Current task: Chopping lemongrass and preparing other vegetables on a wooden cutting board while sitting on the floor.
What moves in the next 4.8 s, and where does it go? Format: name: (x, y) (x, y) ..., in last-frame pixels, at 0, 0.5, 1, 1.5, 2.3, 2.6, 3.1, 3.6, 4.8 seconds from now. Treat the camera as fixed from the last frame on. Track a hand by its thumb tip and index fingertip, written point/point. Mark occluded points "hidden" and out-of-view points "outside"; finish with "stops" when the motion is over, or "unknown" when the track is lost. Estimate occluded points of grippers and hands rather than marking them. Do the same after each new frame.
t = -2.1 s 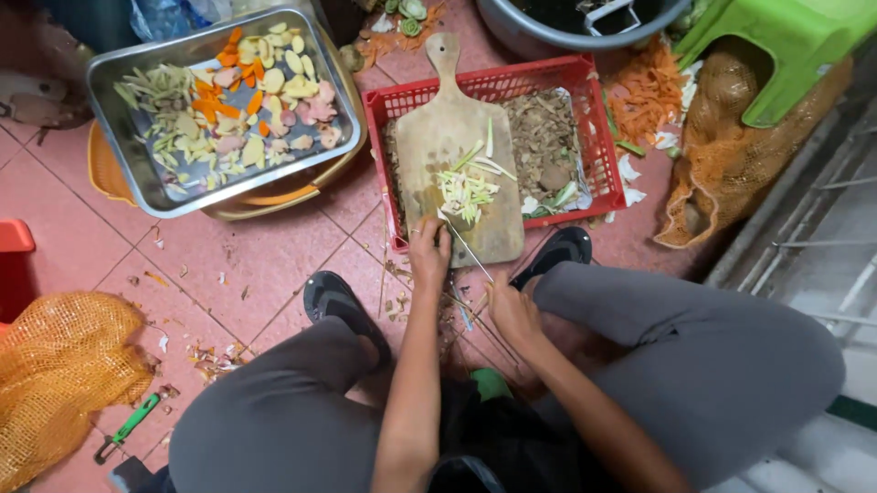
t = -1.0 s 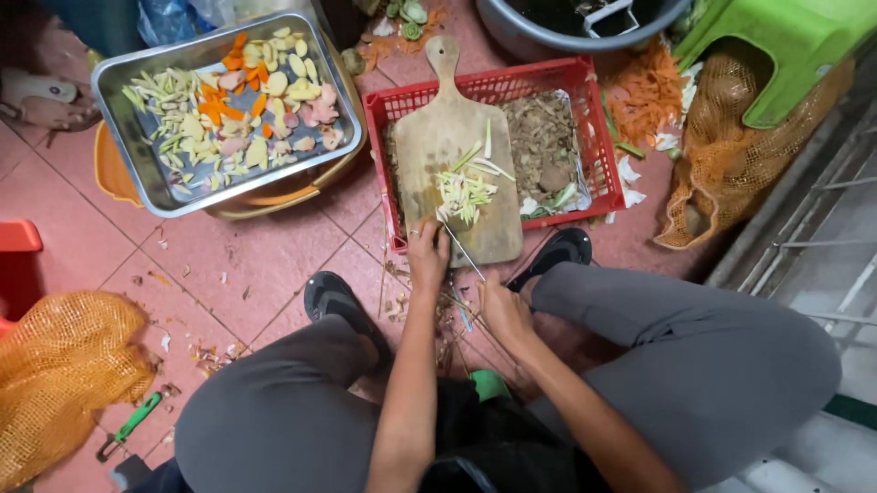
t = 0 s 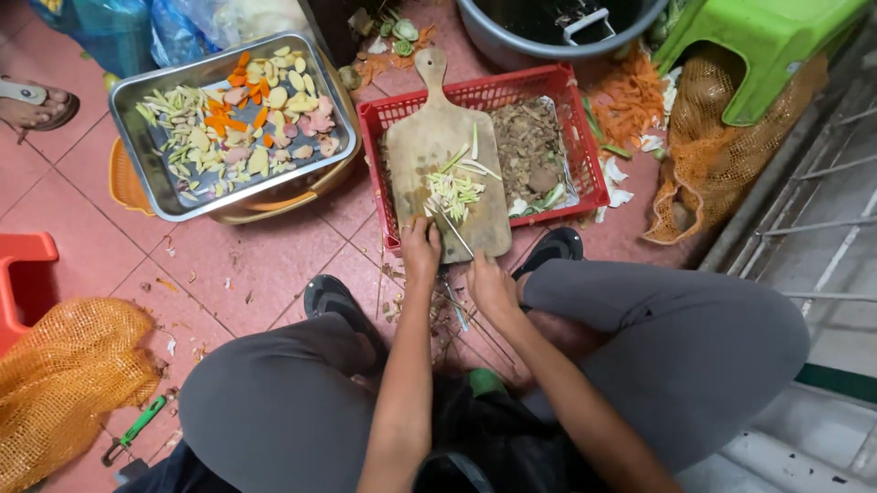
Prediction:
right hand: (469, 265)/(478, 257) (470, 257)/(474, 257) (481, 278)/(487, 279) (474, 268)/(479, 266) (469, 264)/(473, 262) (466, 262)/(471, 259) (469, 267)/(476, 267) (465, 260)/(467, 256) (476, 276)/(480, 272)

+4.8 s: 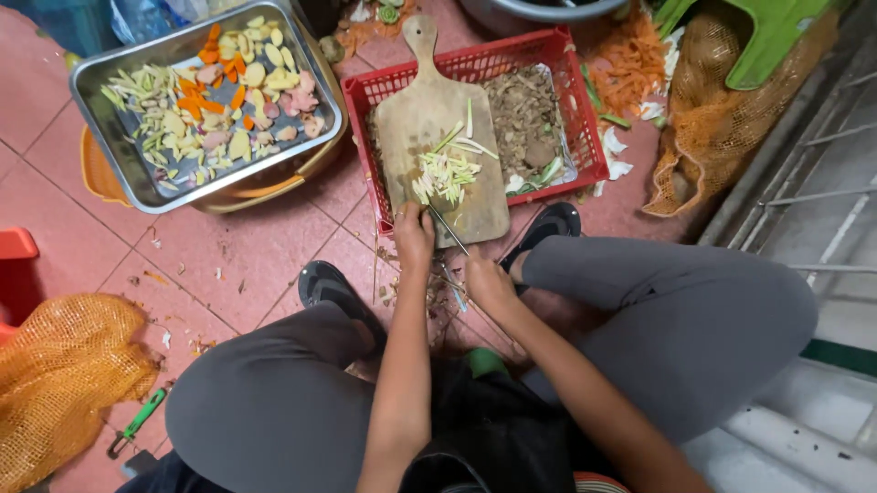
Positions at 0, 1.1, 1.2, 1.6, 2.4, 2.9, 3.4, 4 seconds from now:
kitchen knife with yellow handle: (451, 233) (456, 245) (458, 247) (451, 236) (458, 244) (520, 189) (474, 216) (455, 223)
left hand: (424, 213)/(421, 207) (425, 215)/(423, 211) (426, 216)/(422, 213) (426, 215)/(423, 210) (421, 213)/(419, 208) (433, 171)/(425, 157) (426, 123)/(418, 107) (425, 211)/(424, 203)
right hand: (472, 262)/(475, 257) (472, 273)/(478, 270) (476, 276)/(483, 274) (465, 261)/(474, 261) (479, 270)/(485, 269) (519, 206)/(536, 205) (485, 244)/(497, 236) (467, 245)/(476, 243)

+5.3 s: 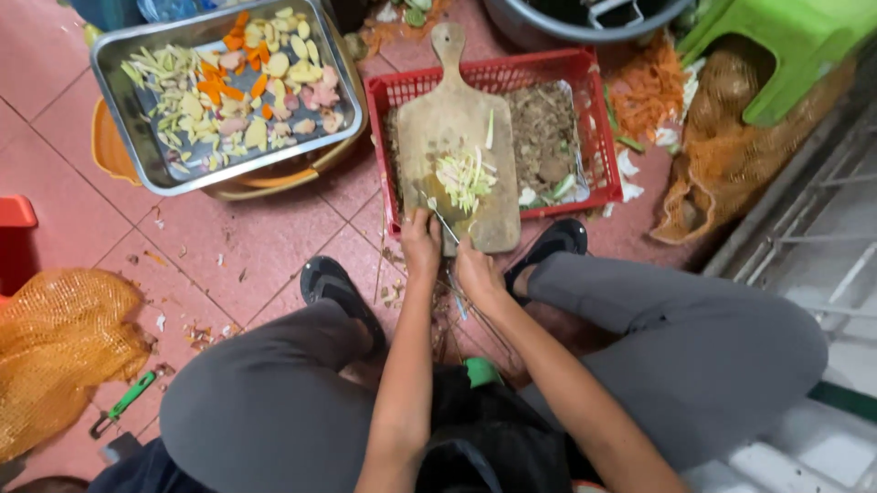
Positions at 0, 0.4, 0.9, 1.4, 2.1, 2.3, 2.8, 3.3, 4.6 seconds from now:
kitchen knife with yellow handle: (448, 229) (459, 238) (451, 238) (455, 245) (457, 237) (453, 244) (460, 252) (451, 236) (462, 250)
right hand: (467, 260)/(470, 252) (481, 273)/(487, 269) (467, 269)/(472, 263) (475, 276)/(481, 272) (475, 275)/(482, 275) (472, 277)/(477, 272) (478, 283)/(483, 279) (470, 268)/(474, 264) (479, 280)/(486, 280)

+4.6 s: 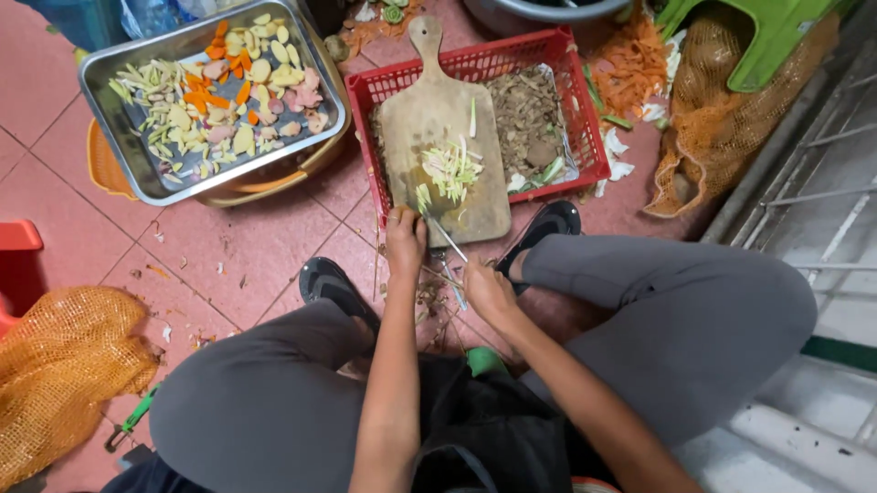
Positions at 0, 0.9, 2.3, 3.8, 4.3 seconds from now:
kitchen knife with yellow handle: (449, 240) (458, 215) (440, 219) (430, 216) (439, 216)
left hand: (419, 220)/(417, 215) (457, 142)/(452, 140) (417, 208)/(417, 198) (418, 216)/(416, 207) (419, 215)/(416, 205)
right hand: (469, 268)/(477, 268) (456, 247)/(455, 226) (470, 266)/(452, 224) (457, 256)/(438, 218) (472, 272)/(455, 229)

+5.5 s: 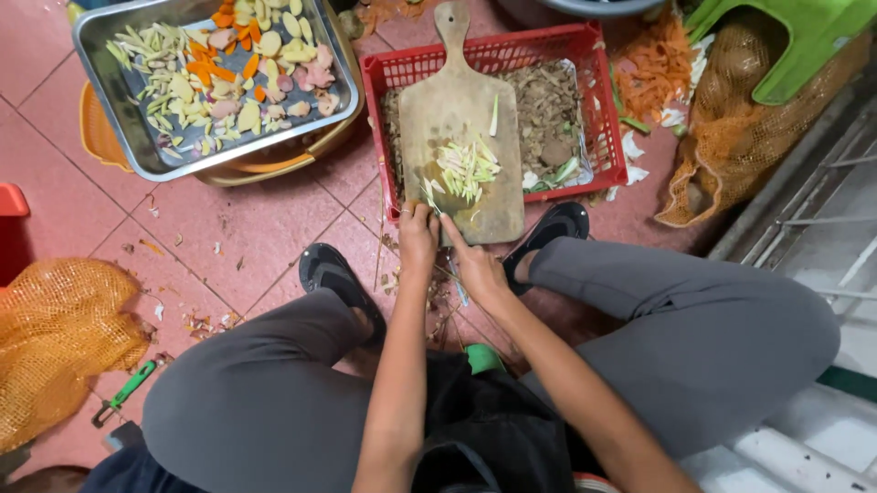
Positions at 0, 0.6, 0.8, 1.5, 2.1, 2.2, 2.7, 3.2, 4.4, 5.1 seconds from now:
kitchen knife with yellow handle: (438, 211) (439, 211) (449, 226) (439, 130) (432, 104) (422, 101) (446, 106) (449, 105) (453, 61) outside
pile of sliced lemongrass: (467, 168) (467, 168) (467, 168) (444, 160) (441, 144) (438, 143) (441, 158) (446, 145) (464, 140) (467, 141)
left hand: (432, 213)/(430, 207) (432, 212)/(429, 207) (428, 207)/(425, 201) (429, 172)/(426, 163) (419, 154)/(418, 146) (421, 153)/(419, 143) (434, 149)/(430, 147) (416, 137)/(418, 141) (474, 175)/(456, 140) (484, 158)/(464, 146)
right hand: (464, 257)/(449, 216) (465, 253)/(449, 213) (482, 277)/(464, 237) (432, 167)/(439, 168) (422, 135)/(435, 144) (423, 134)/(435, 140) (437, 145)/(440, 143) (452, 145)/(455, 138) (466, 79)/(482, 20) (548, 24)/outside

